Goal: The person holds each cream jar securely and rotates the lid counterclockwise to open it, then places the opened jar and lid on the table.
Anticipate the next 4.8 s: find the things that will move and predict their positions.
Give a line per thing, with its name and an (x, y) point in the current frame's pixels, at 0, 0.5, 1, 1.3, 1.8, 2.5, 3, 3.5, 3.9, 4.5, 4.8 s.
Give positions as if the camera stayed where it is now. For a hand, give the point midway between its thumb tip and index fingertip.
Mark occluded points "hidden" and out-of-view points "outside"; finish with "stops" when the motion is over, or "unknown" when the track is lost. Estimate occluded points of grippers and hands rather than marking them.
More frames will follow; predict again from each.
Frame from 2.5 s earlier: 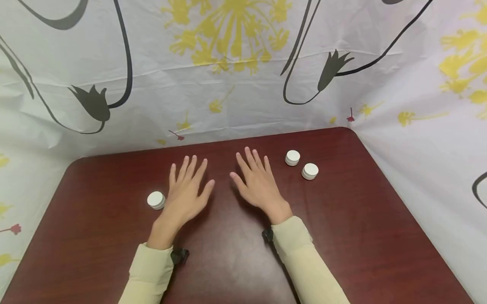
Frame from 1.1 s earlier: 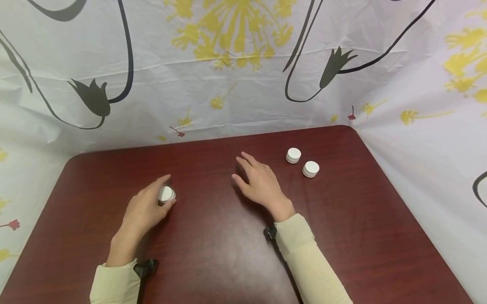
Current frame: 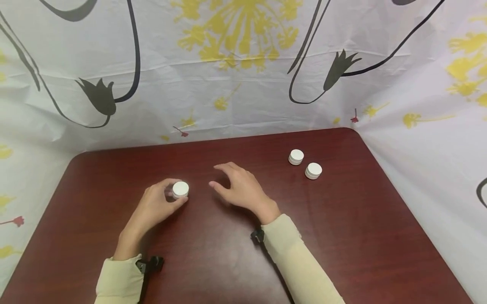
white cream jar: (180, 193) (179, 196) (186, 193) (198, 185) (220, 180) (229, 181) stops
white round jar lid: (180, 188) (181, 190) (190, 187) (203, 181) (226, 175) (236, 176) stops
left hand: (188, 191) (187, 194) (199, 190) (209, 184) (229, 179) (238, 180) stops
right hand: (217, 175) (193, 182) (192, 181) (203, 180) (226, 175) (235, 176) stops

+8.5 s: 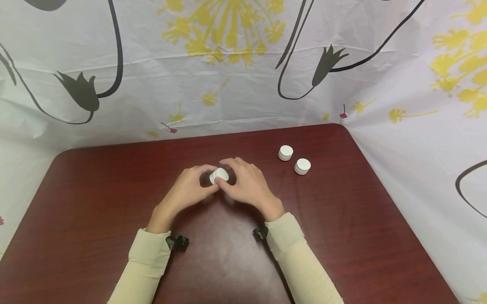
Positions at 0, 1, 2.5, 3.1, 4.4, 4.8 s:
white cream jar: (215, 179) (215, 179) (210, 166) stops
white round jar lid: (221, 175) (222, 175) (228, 163) stops
left hand: (224, 178) (225, 177) (217, 166) (217, 167) (221, 165) (236, 163)
right hand: (223, 171) (225, 173) (230, 162) (232, 169) (238, 166) (250, 160)

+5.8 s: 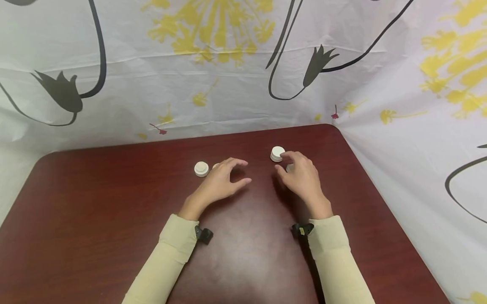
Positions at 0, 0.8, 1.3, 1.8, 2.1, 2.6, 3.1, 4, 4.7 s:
white cream jar: (291, 171) (294, 171) (284, 171) (270, 171) (266, 171) (262, 173) (260, 175) (253, 175) (230, 176)
white round jar lid: (291, 167) (296, 166) (287, 166) (272, 166) (270, 166) (266, 168) (265, 170) (259, 171) (235, 171)
left hand: (253, 172) (262, 174) (264, 174) (267, 174) (267, 174) (265, 173) (265, 174) (260, 174) (241, 174)
right hand: (283, 161) (296, 165) (287, 165) (272, 165) (269, 166) (265, 167) (263, 169) (259, 171) (239, 171)

